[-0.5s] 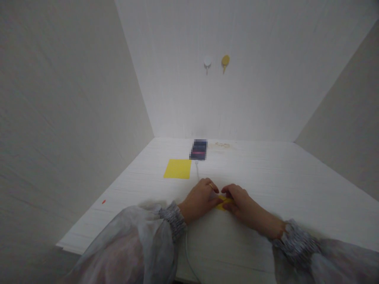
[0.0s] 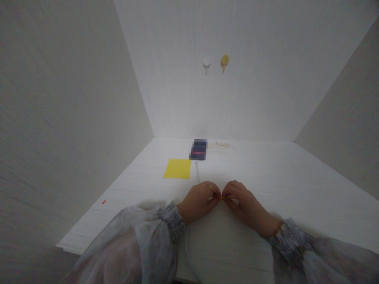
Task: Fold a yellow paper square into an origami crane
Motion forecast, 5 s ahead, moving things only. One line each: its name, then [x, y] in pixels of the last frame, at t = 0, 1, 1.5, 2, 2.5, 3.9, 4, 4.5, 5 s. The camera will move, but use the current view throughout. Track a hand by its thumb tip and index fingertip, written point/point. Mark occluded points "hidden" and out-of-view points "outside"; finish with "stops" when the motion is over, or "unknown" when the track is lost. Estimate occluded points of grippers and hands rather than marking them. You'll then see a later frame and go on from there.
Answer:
left hand: [218, 198]/[221, 198] [219, 205]/[221, 200] [218, 204]/[223, 198] [218, 205]/[223, 199] [220, 208]/[221, 209] [219, 206]/[219, 202] stops
right hand: [226, 198]/[224, 201] [226, 209]/[225, 215] [228, 207]/[224, 211] [226, 202]/[225, 206] [225, 203]/[226, 208] [225, 201]/[226, 205] [226, 202]/[227, 206] [232, 203]/[227, 200] [225, 201]/[226, 200]

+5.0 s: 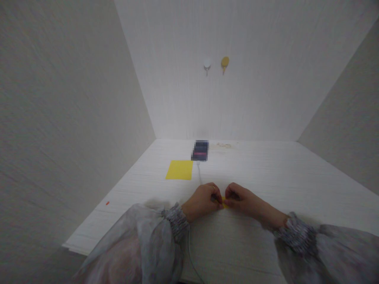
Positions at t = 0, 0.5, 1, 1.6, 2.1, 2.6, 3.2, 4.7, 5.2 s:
left hand: [222, 207]/[223, 204] [222, 207]/[222, 199] [222, 204]/[223, 196] [227, 202]/[229, 201] [220, 201]/[227, 204] [221, 203]/[228, 204] [226, 204]/[222, 196] stops
right hand: [228, 201]/[228, 199] [229, 203]/[224, 196] [228, 197]/[230, 199] [229, 193]/[233, 203] [233, 210]/[228, 204] [229, 204]/[227, 208] [229, 200]/[225, 203] [229, 195]/[228, 197] [227, 195]/[227, 197]

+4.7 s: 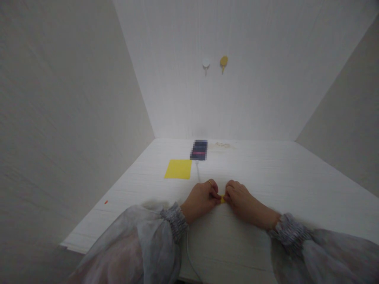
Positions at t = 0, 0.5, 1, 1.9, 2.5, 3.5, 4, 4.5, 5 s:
folded yellow origami paper: [223, 200] [222, 198] [222, 198] [225, 198] [225, 198] [220, 188] [225, 187] stops
left hand: [221, 201]/[218, 194] [222, 201]/[218, 194] [224, 202]/[219, 194] [224, 203]/[219, 197] [222, 204]/[222, 194] [224, 188]/[215, 176] [226, 191]/[220, 179] [227, 192]/[224, 185] [226, 193]/[224, 186]
right hand: [227, 196]/[226, 197] [225, 195]/[225, 197] [224, 198]/[226, 199] [224, 200]/[225, 197] [228, 199]/[224, 194] [229, 188]/[226, 190] [229, 186]/[226, 186] [230, 186]/[227, 187] [227, 189]/[228, 190]

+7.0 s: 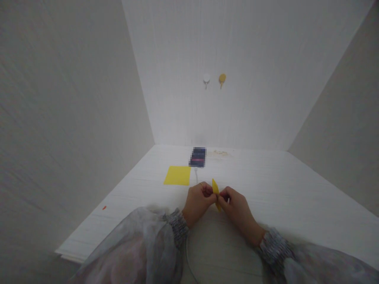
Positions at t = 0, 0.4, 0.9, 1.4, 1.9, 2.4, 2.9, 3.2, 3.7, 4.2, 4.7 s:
folded yellow origami paper: [216, 193] [214, 186] [215, 185] [215, 184] [215, 183] [215, 183] [215, 183] [217, 186] [218, 185] stops
left hand: [216, 196]/[214, 193] [216, 192]/[214, 189] [218, 190]/[215, 188] [219, 192]/[216, 187] [219, 192]/[216, 187] [218, 190]/[216, 186] [219, 191]/[216, 187] [218, 190]/[216, 186] [218, 188]/[217, 186] [217, 187]/[217, 186] [215, 185]/[217, 184]
right hand: [219, 196]/[221, 200] [219, 193]/[219, 197] [221, 191]/[220, 195] [221, 191]/[219, 192] [222, 191]/[218, 192] [220, 194]/[218, 190] [222, 193]/[218, 191] [221, 190]/[218, 191] [220, 188]/[219, 190] [221, 189]/[218, 186] [220, 188]/[219, 183]

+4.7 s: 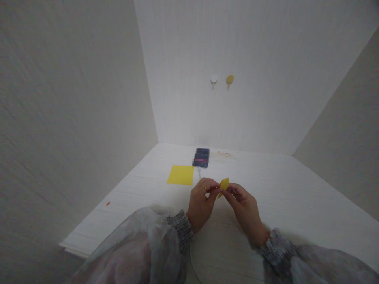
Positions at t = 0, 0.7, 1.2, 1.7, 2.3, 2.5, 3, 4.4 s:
folded yellow origami paper: [224, 186] [222, 191] [222, 193] [224, 194] [223, 197] [223, 197] [220, 198] [225, 203]
left hand: [219, 189]/[222, 188] [219, 191]/[221, 184] [219, 190]/[220, 193] [224, 195]/[222, 193] [225, 197]/[224, 196] [225, 197]/[223, 197] [224, 196]/[220, 197] [228, 206]/[226, 204]
right hand: [224, 192]/[223, 186] [224, 194]/[222, 191] [224, 194]/[222, 193] [225, 194]/[224, 190] [225, 199]/[223, 199] [225, 198]/[224, 199] [224, 200]/[222, 200] [234, 187]/[226, 191]

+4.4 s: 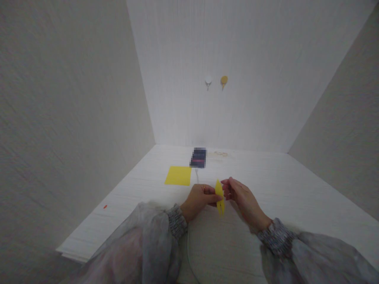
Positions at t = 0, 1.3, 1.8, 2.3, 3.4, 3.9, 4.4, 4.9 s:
folded yellow origami paper: [220, 196] [214, 186] [214, 186] [206, 181] [218, 190] [219, 189] [219, 193] [220, 193]
left hand: [223, 198]/[221, 197] [217, 187]/[205, 179] [216, 186]/[203, 179] [209, 180]/[195, 176] [219, 192]/[213, 186] [220, 193]/[217, 187] [218, 193]/[217, 190] [219, 194]/[218, 191]
right hand: [229, 179]/[221, 185] [215, 197]/[217, 204] [214, 197]/[221, 205] [214, 210]/[220, 212] [221, 192]/[220, 187] [222, 191]/[221, 189] [223, 195]/[223, 193] [225, 197]/[222, 198]

